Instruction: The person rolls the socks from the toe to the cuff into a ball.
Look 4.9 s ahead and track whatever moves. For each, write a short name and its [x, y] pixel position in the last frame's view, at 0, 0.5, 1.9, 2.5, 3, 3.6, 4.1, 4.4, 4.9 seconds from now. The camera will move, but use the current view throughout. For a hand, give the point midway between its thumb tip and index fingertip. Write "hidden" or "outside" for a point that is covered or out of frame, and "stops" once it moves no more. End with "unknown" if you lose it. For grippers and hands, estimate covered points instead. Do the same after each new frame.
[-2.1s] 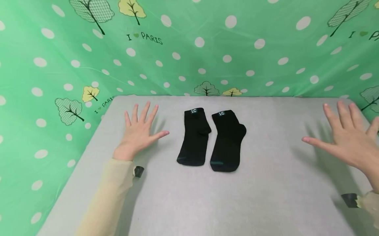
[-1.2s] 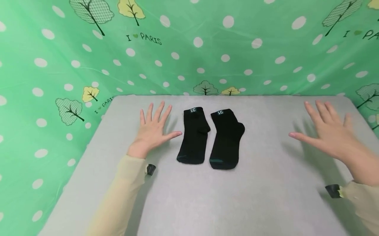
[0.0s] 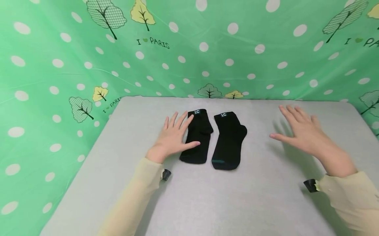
black ankle sock with LC logo: [229, 141] [229, 141] [229, 141] [229, 141] [229, 141] [229, 142] [226, 139] [220, 137] [202, 132]
right hand: [276, 120] [269, 120] [238, 120] [234, 121] [232, 119] [232, 118] [229, 113] [227, 110] [206, 104]

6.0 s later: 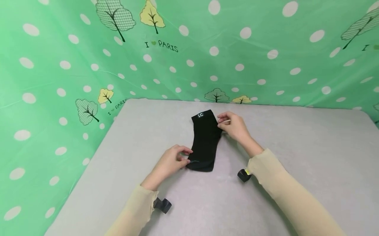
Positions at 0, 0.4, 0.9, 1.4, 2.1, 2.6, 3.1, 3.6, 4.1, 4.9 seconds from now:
black ankle sock with LC logo: hidden hidden hidden [202, 172] [204, 166] [205, 164] [206, 167] [206, 163] [206, 159] [207, 155]
left hand: [188, 158] [191, 156] [194, 157] [194, 167] [193, 160] [197, 158] [195, 161] [196, 160] [194, 155] [194, 154]
right hand: [217, 121] [218, 129] [213, 149] [207, 170] [207, 164] [212, 159] [212, 163] [214, 162] [213, 157] [213, 155]

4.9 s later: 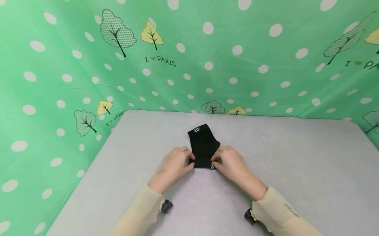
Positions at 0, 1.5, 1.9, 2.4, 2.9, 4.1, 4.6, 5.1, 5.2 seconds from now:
black ankle sock with LC logo: [203, 163] [202, 156] [203, 157] [204, 155] [202, 156] [202, 153] stops
left hand: [191, 164] [190, 156] [191, 155] [193, 158] [191, 155] stops
right hand: [210, 165] [213, 154] [212, 156] [210, 159] [208, 158] [207, 155] stops

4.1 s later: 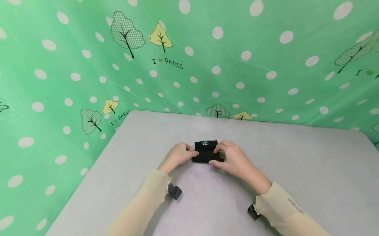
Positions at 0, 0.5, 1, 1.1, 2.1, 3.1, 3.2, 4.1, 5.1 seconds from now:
black ankle sock with LC logo: [206, 149] [207, 150] [206, 151] [206, 151] [208, 150] [208, 147] [208, 147] [220, 161] [223, 162]
black ankle sock with LC logo: [206, 156] [207, 156] [206, 155] [206, 156] [208, 150] [208, 147] [208, 147] [220, 161] [223, 162]
left hand: [193, 155] [196, 155] [195, 157] [195, 156] [195, 148] [200, 145] [200, 144] [219, 161] [218, 154]
right hand: [211, 158] [214, 160] [212, 159] [213, 159] [216, 147] [213, 147] [213, 147] [222, 156] [232, 160]

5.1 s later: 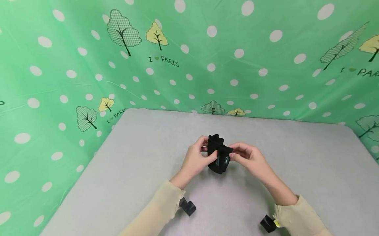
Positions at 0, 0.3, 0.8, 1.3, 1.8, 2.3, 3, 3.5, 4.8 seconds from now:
black ankle sock with LC logo: [219, 155] [220, 155] [220, 156] [221, 154] [222, 154] [220, 155] [225, 162] [228, 164] [220, 150]
black ankle sock with LC logo: [219, 155] [220, 155] [220, 156] [221, 154] [222, 154] [220, 155] [225, 162] [228, 164] [220, 150]
left hand: [214, 148] [214, 148] [213, 150] [217, 146] [219, 146] [216, 152] [223, 160] [226, 165] [217, 148]

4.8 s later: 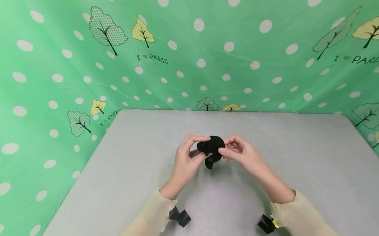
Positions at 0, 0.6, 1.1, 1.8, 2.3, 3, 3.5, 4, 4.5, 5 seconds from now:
black ankle sock with LC logo: [213, 148] [211, 143] [209, 149] [205, 142] [209, 150] [208, 150] [216, 155] [213, 153] [219, 146] [215, 142]
black ankle sock with LC logo: [213, 148] [211, 143] [209, 149] [205, 142] [209, 150] [208, 150] [216, 155] [213, 153] [219, 146] [215, 142]
left hand: [210, 147] [200, 141] [198, 147] [201, 140] [203, 143] [205, 144] [210, 146] [207, 145] [216, 142] [211, 136]
right hand: [220, 147] [227, 143] [218, 145] [207, 148] [211, 148] [213, 151] [218, 144] [216, 150] [227, 139] [223, 141]

